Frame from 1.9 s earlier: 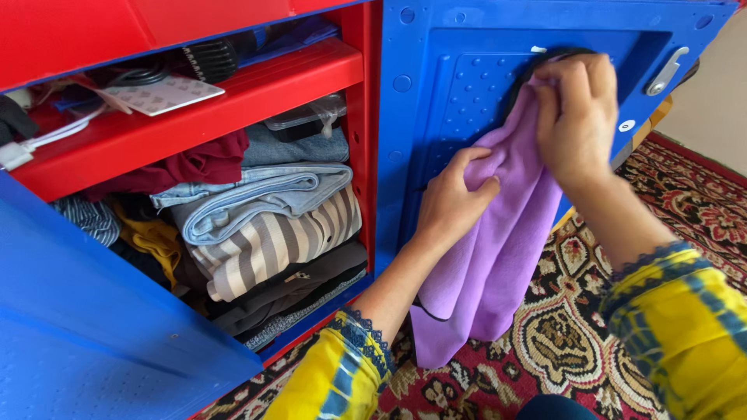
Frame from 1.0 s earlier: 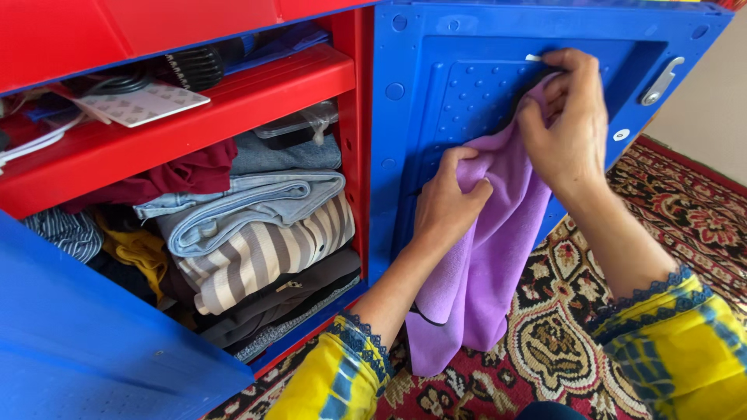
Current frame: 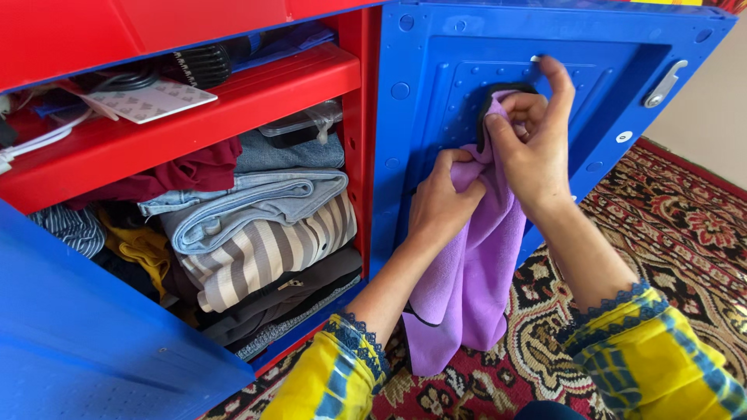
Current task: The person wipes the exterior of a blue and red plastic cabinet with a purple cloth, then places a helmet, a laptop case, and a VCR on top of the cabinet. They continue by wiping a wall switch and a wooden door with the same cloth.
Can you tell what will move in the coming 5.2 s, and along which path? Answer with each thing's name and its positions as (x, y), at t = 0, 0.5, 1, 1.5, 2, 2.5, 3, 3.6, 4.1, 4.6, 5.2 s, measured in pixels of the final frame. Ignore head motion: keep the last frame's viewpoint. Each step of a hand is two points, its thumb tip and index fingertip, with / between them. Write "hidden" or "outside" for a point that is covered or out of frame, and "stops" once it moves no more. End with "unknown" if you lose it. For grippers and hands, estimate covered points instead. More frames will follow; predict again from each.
purple cloth with black trim: (481, 233) (498, 223) (475, 235) (489, 242) (488, 246) (479, 261) (470, 267) (464, 268) (459, 280) (461, 288) (455, 295)
left hand: (482, 182)/(465, 154) (490, 178)/(477, 148) (473, 177)/(456, 151) (498, 192)/(480, 161) (486, 206)/(473, 177) (470, 217)/(462, 189) (465, 217)/(454, 188) (457, 223)/(449, 195) (454, 229)/(446, 207) (462, 237)/(451, 220) (453, 248)/(441, 232)
right hand: (494, 117)/(546, 60) (581, 76)/(590, 78) (484, 106)/(479, 75) (537, 130)/(581, 95) (530, 156)/(566, 117) (525, 180)/(537, 167) (513, 188)/(513, 181) (499, 187)/(495, 183) (478, 202)/(468, 199) (470, 219)/(464, 214) (462, 235)/(455, 224)

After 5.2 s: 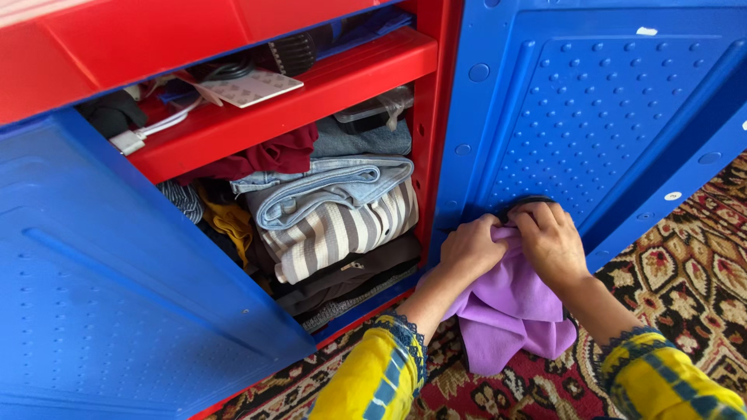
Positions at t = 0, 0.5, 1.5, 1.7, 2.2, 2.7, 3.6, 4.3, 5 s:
purple cloth with black trim: (511, 292) (501, 293) (495, 303) (494, 292) (499, 292) (490, 292) (494, 292) (516, 289) (529, 291)
left hand: (512, 242)/(498, 225) (500, 234)/(493, 215) (493, 244)/(487, 231) (496, 233)/(489, 217) (494, 240)/(487, 226) (484, 237)/(478, 223) (486, 241)/(472, 230) (506, 235)/(503, 214) (527, 240)/(523, 219)
right hand: (523, 229)/(515, 217) (513, 219)/(509, 212) (498, 235)/(490, 224) (507, 199)/(498, 193) (497, 225)/(487, 212) (476, 228)/(473, 205) (476, 231)/(463, 206) (539, 209)/(527, 199) (568, 218)/(561, 216)

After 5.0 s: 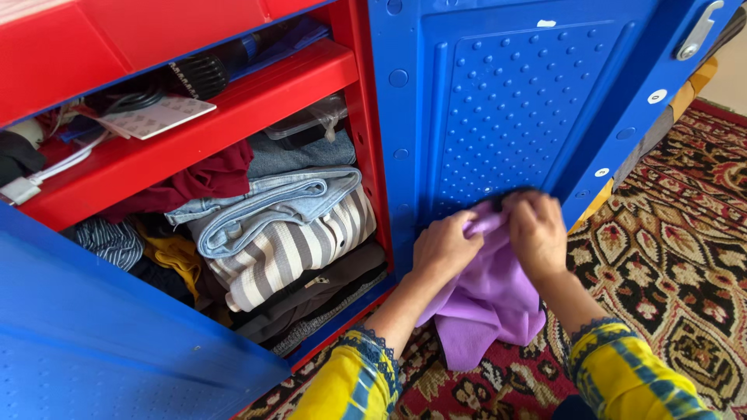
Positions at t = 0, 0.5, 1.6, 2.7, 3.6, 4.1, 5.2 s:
purple cloth with black trim: (488, 282) (518, 250) (481, 289) (484, 295) stops
left hand: (480, 233)/(475, 213) (516, 205)/(509, 179) (478, 253)/(475, 233) (482, 253)/(479, 240) (468, 253)/(468, 239) (472, 267)/(469, 250) (473, 285)/(470, 282)
right hand: (514, 208)/(508, 206) (560, 144)/(565, 121) (501, 233)/(537, 201) (492, 241)/(516, 212) (493, 224)/(492, 206) (499, 225)/(504, 212) (505, 245)/(524, 234)

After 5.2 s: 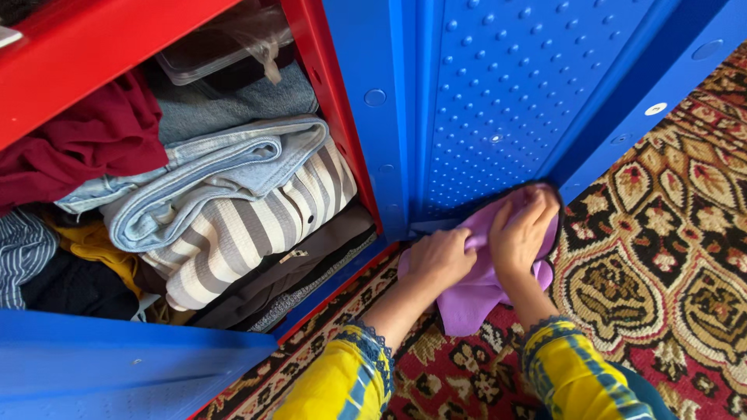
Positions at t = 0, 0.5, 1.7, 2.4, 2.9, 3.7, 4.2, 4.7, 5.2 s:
purple cloth with black trim: (481, 262) (474, 270) (471, 255) (445, 251) (438, 240) (454, 220) (466, 206) (464, 217) (456, 208)
left hand: (471, 248)/(468, 244) (455, 272)/(454, 271) (405, 266)/(408, 256) (419, 220)/(415, 200) (424, 212)/(421, 192) (431, 215)/(433, 194) (431, 211)/(432, 189) (426, 203)/(427, 179) (424, 192)/(425, 169)
right hand: (510, 202)/(535, 188) (478, 242)/(485, 215) (419, 220)/(418, 216) (452, 179)/(448, 172) (454, 167)/(448, 160) (483, 138)/(483, 136) (505, 128)/(507, 128) (501, 148)/(501, 146) (486, 131)/(483, 133)

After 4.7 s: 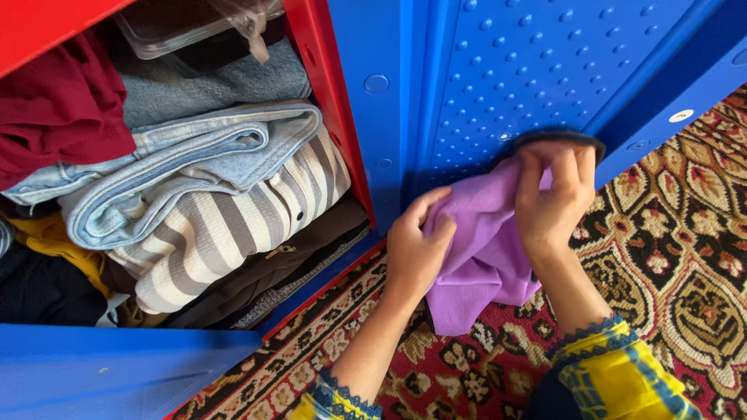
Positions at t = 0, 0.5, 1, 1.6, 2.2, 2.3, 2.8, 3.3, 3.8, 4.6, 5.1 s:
purple cloth with black trim: (488, 233) (482, 225) (480, 232) (487, 223) (462, 239) (457, 244) (456, 244) (451, 242) (449, 243) (456, 231) (484, 195)
left hand: (448, 218)/(448, 191) (449, 207)/(449, 180) (450, 210)/(449, 183) (460, 182)/(464, 155) (429, 171)/(438, 146) (429, 172)/(438, 146) (430, 179)/(440, 154) (411, 174)/(418, 154) (414, 181)/(420, 159) (407, 179)/(415, 156) (414, 178)/(412, 144)
right hand: (530, 161)/(531, 160) (519, 143)/(516, 145) (516, 148)/(514, 149) (542, 144)/(538, 146) (499, 163)/(491, 161) (483, 164)/(476, 164) (477, 158)/(469, 161) (467, 159)/(458, 159) (451, 172)/(440, 167) (476, 149)/(460, 148) (485, 49)/(459, 46)

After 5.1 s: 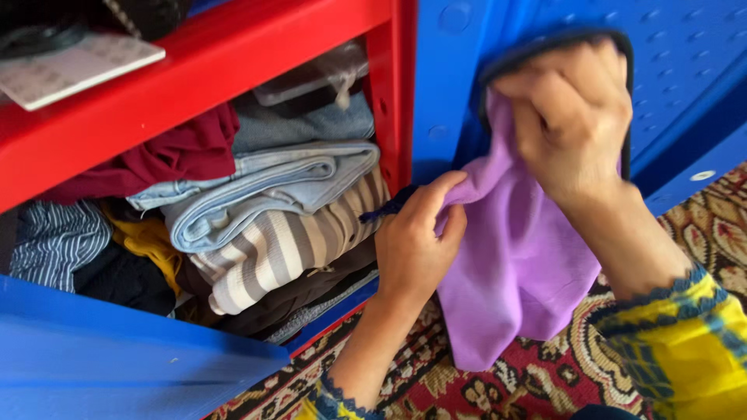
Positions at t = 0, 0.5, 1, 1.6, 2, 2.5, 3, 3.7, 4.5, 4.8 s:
purple cloth with black trim: (523, 222) (604, 187) (693, 118) (641, 129) outside (695, 117) (734, 111) (741, 109) outside outside
left hand: (458, 202)/(460, 173) (660, 108)/(684, 59) (687, 107)/(660, 62) outside outside outside outside outside outside outside
right hand: (530, 98)/(510, 95) outside outside outside outside outside outside outside outside outside

